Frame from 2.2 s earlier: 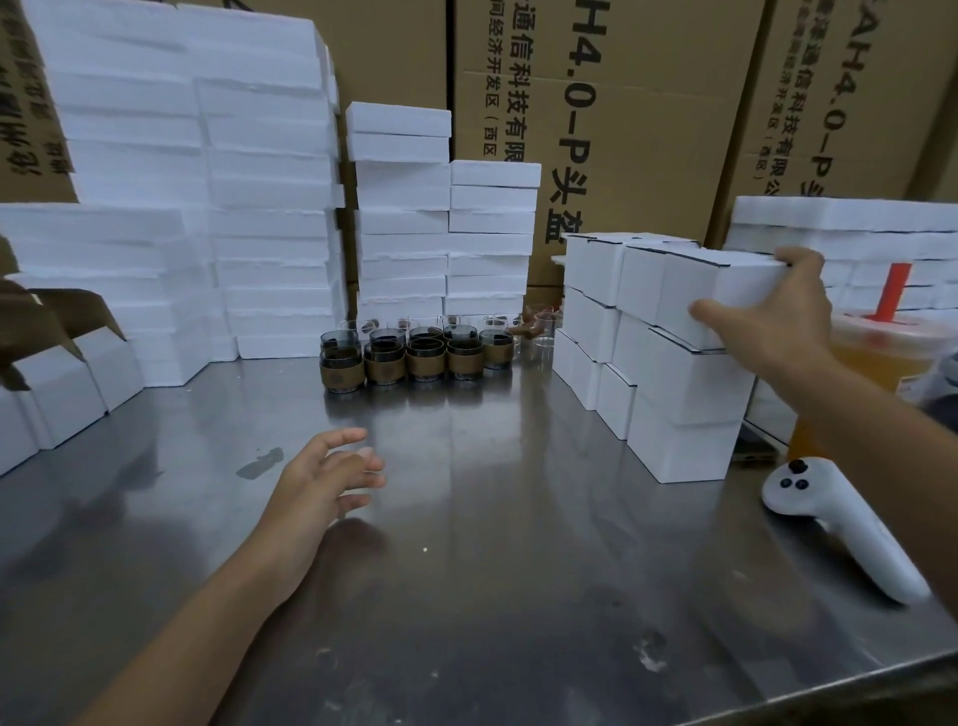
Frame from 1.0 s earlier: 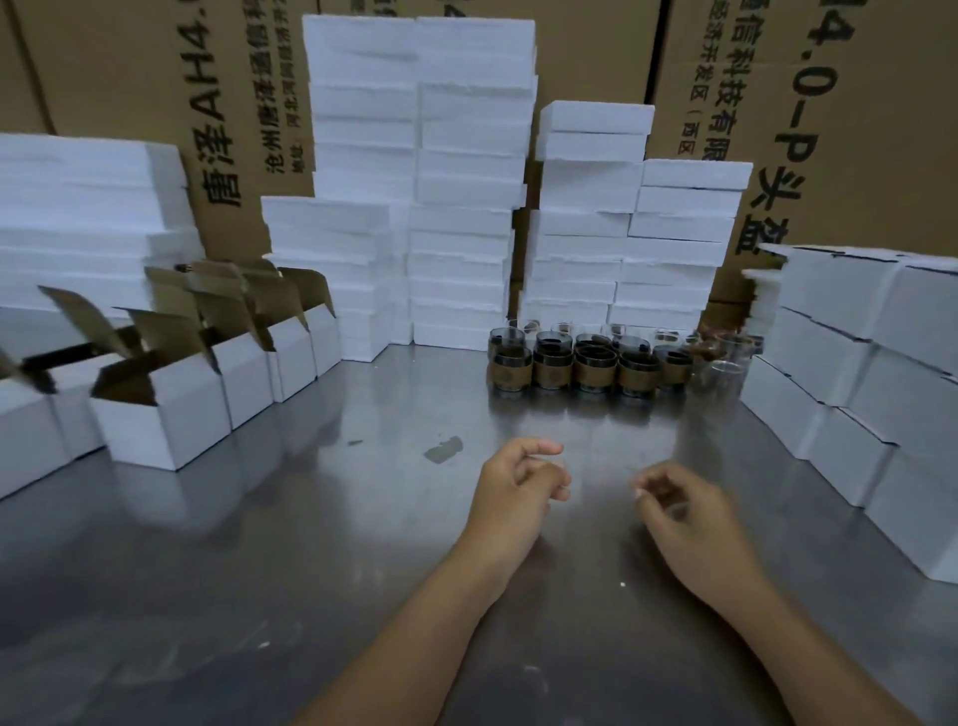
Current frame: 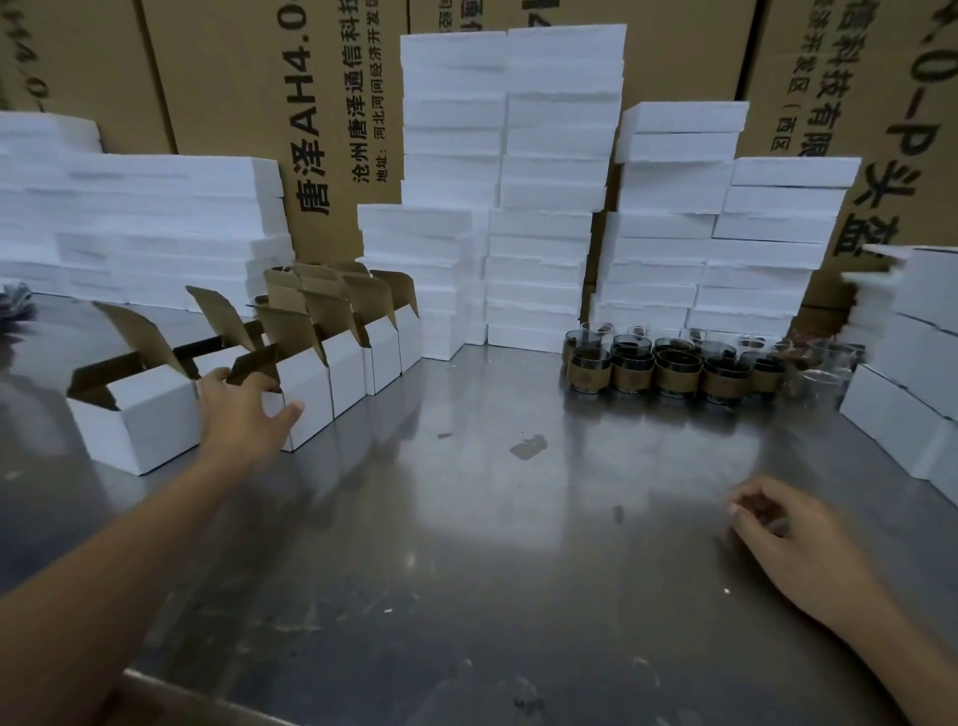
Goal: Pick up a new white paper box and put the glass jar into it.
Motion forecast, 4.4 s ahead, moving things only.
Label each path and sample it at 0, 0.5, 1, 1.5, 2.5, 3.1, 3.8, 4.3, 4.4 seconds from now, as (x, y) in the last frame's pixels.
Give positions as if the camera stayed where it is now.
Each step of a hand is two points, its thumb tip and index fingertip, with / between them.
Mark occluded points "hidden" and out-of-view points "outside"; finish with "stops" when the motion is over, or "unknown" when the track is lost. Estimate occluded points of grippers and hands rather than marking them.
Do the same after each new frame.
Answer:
white paper box with flap lid: (284, 398) (376, 345) (621, 420) (633, 447) (637, 435) (639, 433) (655, 423) stops
glass jar with brown sleeve: (724, 383) (724, 383) (724, 383) (724, 383) (723, 381) (752, 395) (710, 473) (711, 462) (710, 463)
left hand: (301, 396)/(276, 382) (391, 358)/(377, 352) (653, 428)/(640, 422) (653, 444)/(624, 419) (642, 439)/(621, 422) (634, 436)/(628, 412) (680, 451)/(688, 457) (678, 448)/(679, 447) (674, 448)/(675, 447)
right hand: (728, 511)/(721, 514) (725, 511)/(720, 514) (724, 509)/(720, 515) (713, 506)/(716, 515) (712, 389)/(723, 375) (721, 383)/(778, 365) (727, 450)/(682, 445) (727, 435)/(686, 450) (736, 435)/(689, 445)

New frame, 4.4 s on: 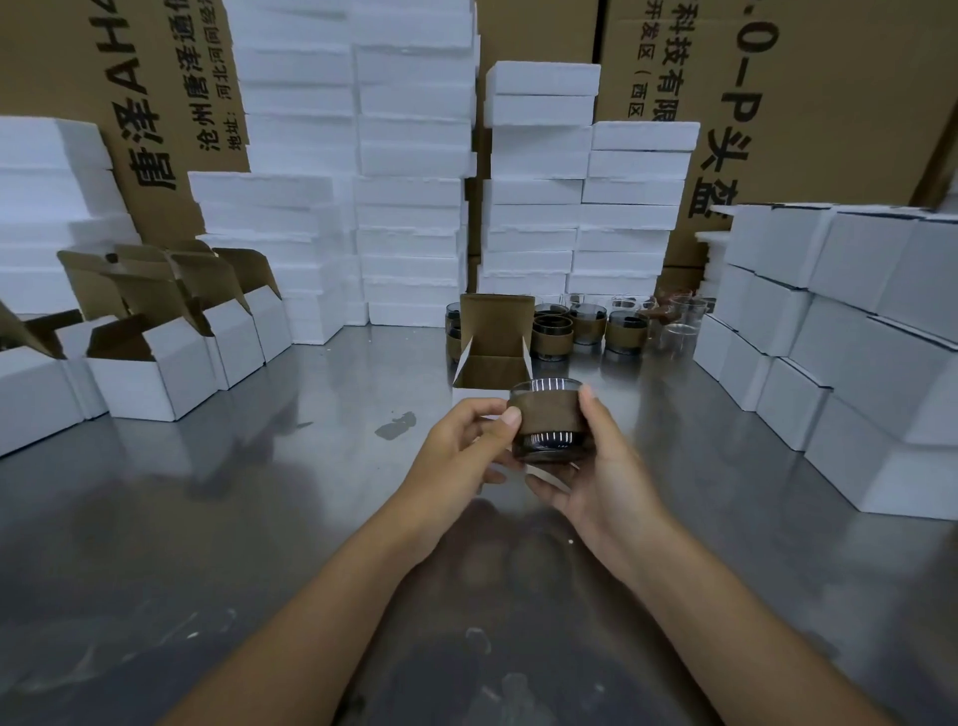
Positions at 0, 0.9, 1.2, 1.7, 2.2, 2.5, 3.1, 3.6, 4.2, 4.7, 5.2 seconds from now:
white paper box with flap lid: (491, 385) (491, 385) (491, 385) (491, 385) (491, 385) (491, 385) (491, 385) (491, 385) (491, 385) (491, 385) (526, 443)
glass jar with brown sleeve: (546, 419) (554, 422) (555, 430) (540, 424) (533, 416) (533, 420) (543, 434) (542, 439) (541, 410) (535, 403) (556, 373)
left hand: (513, 408)/(522, 407) (514, 413)/(524, 397) (511, 405)/(534, 410) (513, 409)/(525, 384) (519, 436)/(520, 372) (519, 427)/(516, 370) (521, 413)/(531, 397) (525, 413)/(538, 406) (504, 423)/(517, 383) (469, 408)/(465, 365) (515, 428)/(514, 413)
right hand: (574, 388)/(533, 404) (563, 390)/(552, 394) (514, 422)/(554, 391) (504, 441)/(549, 377) (503, 455)/(543, 382) (498, 453)/(541, 389) (554, 389)/(522, 418) (553, 387)/(515, 432) (541, 415)/(551, 387) (521, 418)/(554, 373) (547, 395)/(579, 345)

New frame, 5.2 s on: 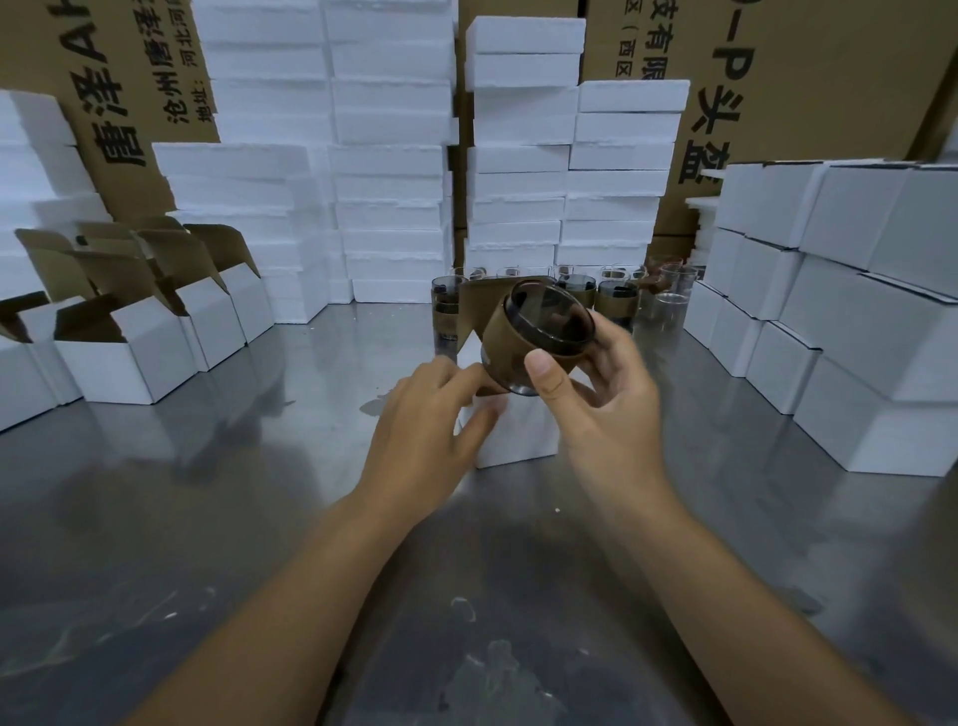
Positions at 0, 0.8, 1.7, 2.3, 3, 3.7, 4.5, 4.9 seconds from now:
white paper box with flap lid: (506, 410) (544, 437) (527, 434) (533, 432) (525, 435) (520, 432) (573, 383) (649, 335)
glass jar with brown sleeve: (536, 337) (554, 339) (527, 393) (533, 399) hidden hidden hidden hidden
left hand: (499, 398)/(498, 383) (530, 414)/(513, 415) (522, 407)/(505, 413) (502, 373)/(477, 338) (494, 381)/(509, 364) (487, 385)/(495, 355) (480, 370)/(479, 358) (490, 379)/(493, 368)
right hand: (527, 360)/(561, 308) (536, 356)/(590, 279) (536, 377)/(539, 410) (552, 384)/(565, 336) (550, 352)/(537, 349) (538, 373)/(518, 379) (543, 386)/(571, 350) (641, 335)/(658, 309)

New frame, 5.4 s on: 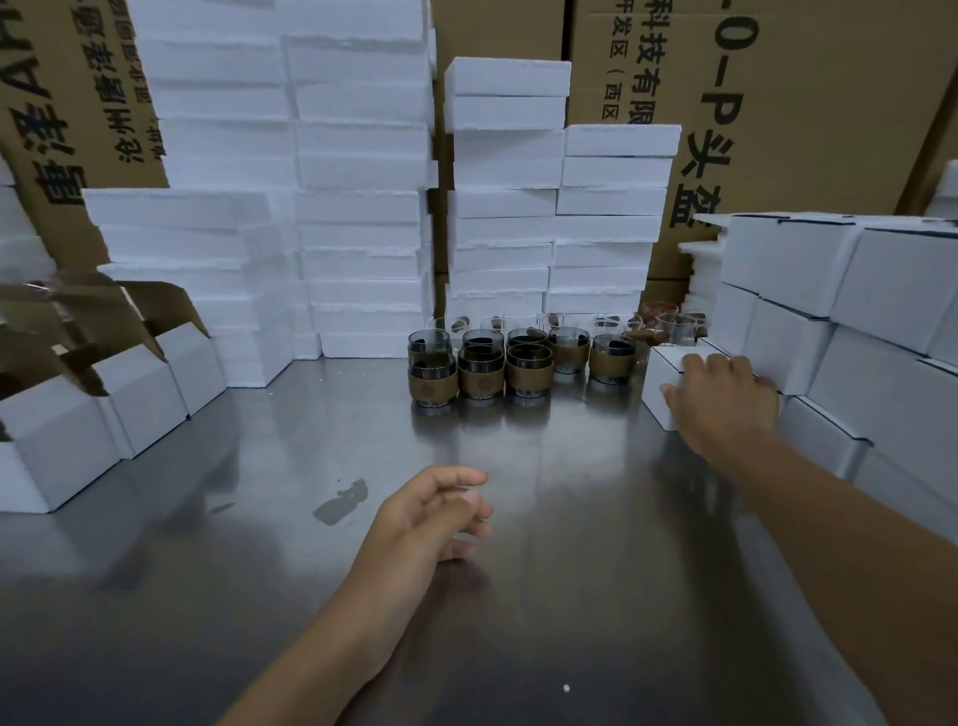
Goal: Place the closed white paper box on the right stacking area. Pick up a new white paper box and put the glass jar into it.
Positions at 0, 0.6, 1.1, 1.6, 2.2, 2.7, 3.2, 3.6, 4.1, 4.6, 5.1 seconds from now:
white paper box with flap lid: (42, 446) (42, 446) (42, 446) (13, 447) (326, 388) (454, 455) (482, 462) (482, 453) (479, 454) (476, 440) (476, 440)
glass jar with brown sleeve: (530, 371) (530, 371) (530, 371) (530, 371) (530, 371) (530, 371) (530, 371) (543, 368) (576, 390) (522, 476) (496, 518)
left hand: (471, 495)/(488, 481) (454, 505)/(469, 491) (117, 438)/(115, 421) (31, 450)/outside (356, 410)/(342, 393) (472, 472)/(459, 426) (462, 503)/(474, 453) (481, 492)/(486, 453) (456, 459)/(470, 437) (464, 485)/(500, 475) (478, 485)/(500, 473)
right hand: (669, 379)/(692, 366) (572, 494)/(563, 464) (577, 515)/(568, 511) (573, 517)/(562, 519) (568, 507)/(563, 512) (564, 493)/(559, 498) (542, 397)/(545, 374) (528, 384)/(535, 354) (549, 386)/(590, 368) (538, 466)/(525, 440) (501, 509)/(491, 466)

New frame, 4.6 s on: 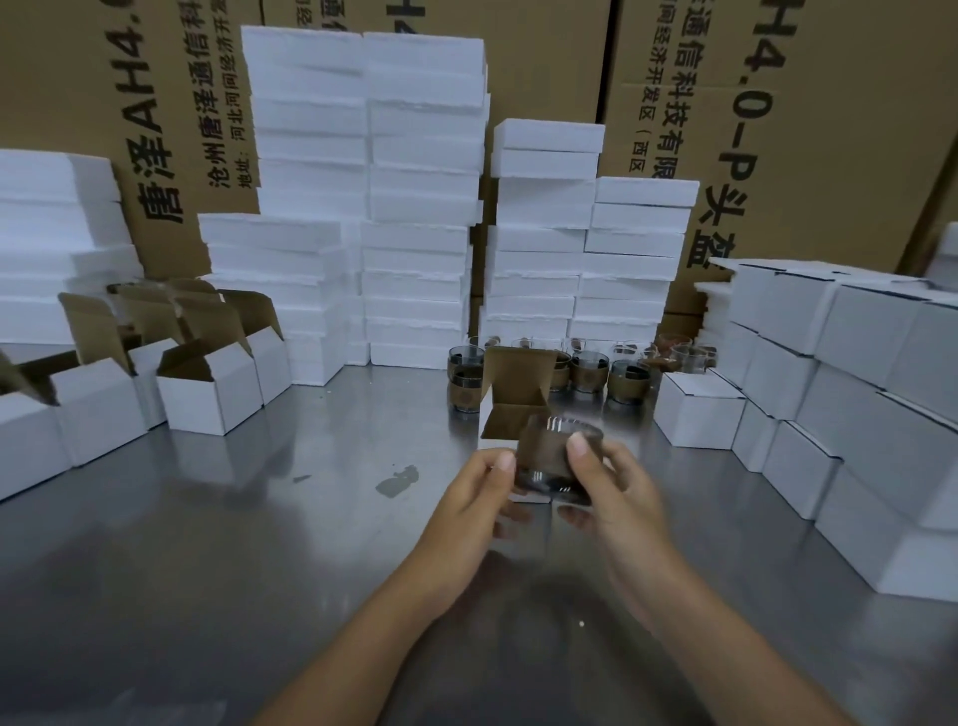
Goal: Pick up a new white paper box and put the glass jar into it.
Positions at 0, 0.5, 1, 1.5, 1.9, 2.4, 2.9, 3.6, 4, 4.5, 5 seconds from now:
white paper box with flap lid: (512, 424) (512, 424) (512, 424) (512, 424) (512, 424) (512, 424) (512, 424) (512, 424) (512, 424) (512, 424) (515, 469)
glass jar with brown sleeve: (557, 457) (534, 489) (568, 476) (553, 472) (545, 489) (539, 482) (536, 483) (562, 496) (559, 489) (563, 466) (562, 452)
left hand: (514, 459)/(537, 460) (523, 462)/(534, 460) (533, 474)/(533, 452) (519, 462)/(542, 457) (490, 445)/(539, 466) (526, 481)/(534, 431) (519, 467)/(535, 434) (533, 468)/(546, 476) (525, 460)/(539, 463) (507, 452)/(525, 425) (502, 466)/(504, 448)
right hand: (571, 446)/(558, 434) (540, 478)/(529, 453) (594, 454)/(542, 457) (572, 451)/(557, 451) (508, 498)/(555, 443) (506, 522)/(550, 444) (505, 522)/(548, 446) (571, 446)/(534, 472) (582, 440)/(531, 469) (533, 487)/(585, 424) (526, 480)/(586, 405)

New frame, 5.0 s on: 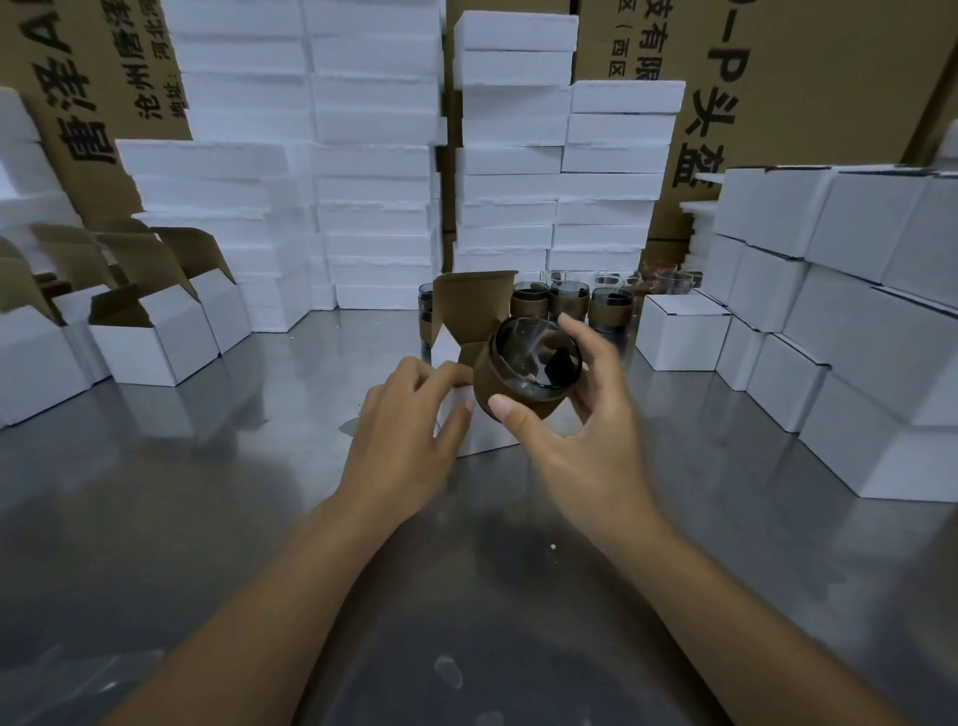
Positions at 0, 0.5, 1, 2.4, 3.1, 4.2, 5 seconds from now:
white paper box with flap lid: (479, 394) (536, 437) (527, 437) (531, 436) (519, 445) (519, 439) (619, 397)
glass jar with brown sleeve: (527, 368) (552, 353) (543, 373) (535, 400) hidden hidden hidden
left hand: (468, 394)/(470, 375) (521, 421)/(512, 416) (518, 419)/(511, 415) (505, 398)/(497, 374) (509, 393)/(505, 374) (490, 397)/(495, 367) (456, 375)/(474, 371)
right hand: (487, 400)/(550, 313) (531, 365)/(574, 311) (513, 399)/(531, 388) (547, 382)/(556, 362) (513, 391)/(536, 368) (554, 388)/(528, 374) (594, 398)/(614, 368)

